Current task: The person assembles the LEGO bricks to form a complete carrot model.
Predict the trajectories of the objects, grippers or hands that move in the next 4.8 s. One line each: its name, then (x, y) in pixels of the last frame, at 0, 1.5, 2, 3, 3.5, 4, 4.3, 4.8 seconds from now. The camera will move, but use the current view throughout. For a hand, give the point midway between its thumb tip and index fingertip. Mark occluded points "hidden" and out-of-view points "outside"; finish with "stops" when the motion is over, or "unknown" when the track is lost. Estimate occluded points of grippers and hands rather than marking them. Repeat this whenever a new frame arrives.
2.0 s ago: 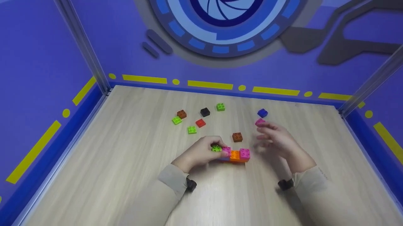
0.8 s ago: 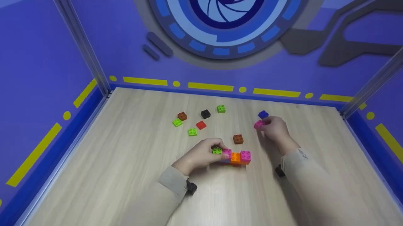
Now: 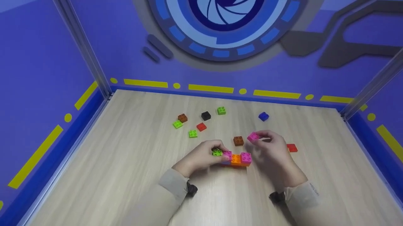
pink LEGO brick: (253, 137) (237, 155) (236, 156) (236, 155) (236, 156) (237, 154) stops
left hand: (231, 158) (230, 158) (230, 158) (231, 157) (230, 157) (232, 155) (231, 153) (218, 137)
right hand: (255, 138) (239, 158) (237, 157) (237, 158) (248, 157) stops

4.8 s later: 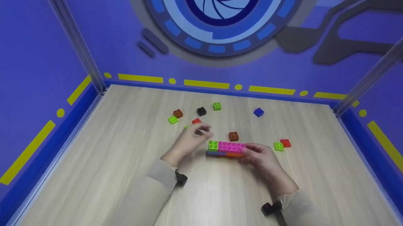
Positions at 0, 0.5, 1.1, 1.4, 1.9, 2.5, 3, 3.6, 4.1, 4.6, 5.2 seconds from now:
brown LEGO brick: (178, 114) (178, 114) (179, 112) (183, 111) (201, 120) (214, 137) (217, 139) (219, 142) stops
left hand: (213, 132) (179, 114) (182, 113) (186, 113) (203, 123) (217, 139) (220, 141) (224, 143) stops

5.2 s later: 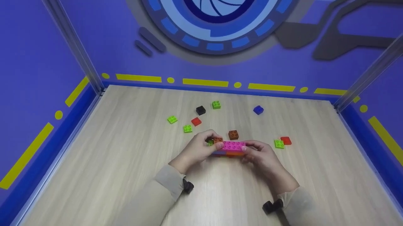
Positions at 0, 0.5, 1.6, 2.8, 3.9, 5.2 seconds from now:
blue LEGO brick: (258, 110) (258, 110) (258, 110) (255, 112) (243, 133) (238, 143)
right hand: (242, 148) (243, 146) (268, 112) (260, 114) (248, 134) (238, 144)

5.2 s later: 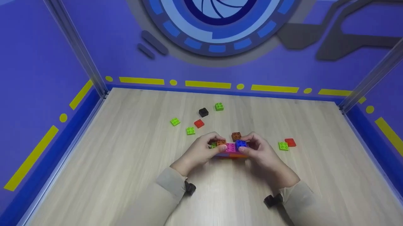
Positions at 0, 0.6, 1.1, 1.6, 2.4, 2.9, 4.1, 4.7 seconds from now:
black LEGO brick: (203, 112) (203, 112) (203, 112) (203, 112) (203, 112) (205, 112) (220, 126) (227, 132)
left hand: (229, 145) (229, 145) (228, 145) (221, 135) (204, 112) (207, 114) (221, 128) (228, 135)

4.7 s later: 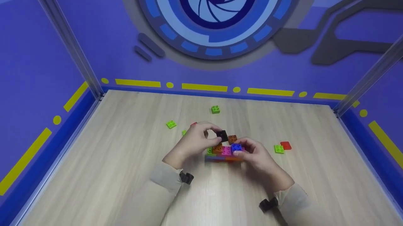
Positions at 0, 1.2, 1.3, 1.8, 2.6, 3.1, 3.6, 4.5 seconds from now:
black LEGO brick: (222, 136) (227, 147) stops
left hand: (224, 138) (231, 149) (233, 148) (232, 150) (232, 150) (233, 149) (217, 118) (218, 110)

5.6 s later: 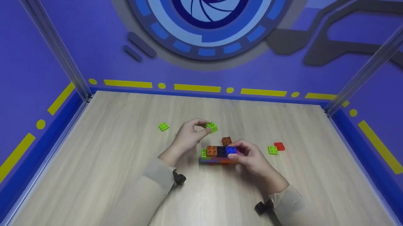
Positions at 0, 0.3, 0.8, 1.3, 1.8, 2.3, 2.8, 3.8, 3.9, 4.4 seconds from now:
lime green LEGO brick: (212, 127) (211, 130) (216, 143) (218, 149) stops
brown LEGO brick: (227, 141) (227, 141) (227, 141) (227, 141) (227, 141) (227, 141) (227, 141) (228, 141) (229, 139) (232, 134)
left hand: (214, 128) (212, 132) (218, 144) (219, 150) stops
right hand: (231, 153) (231, 153) (230, 153) (231, 153) (231, 153) (230, 152) (232, 138) (230, 142) (231, 141) (235, 137)

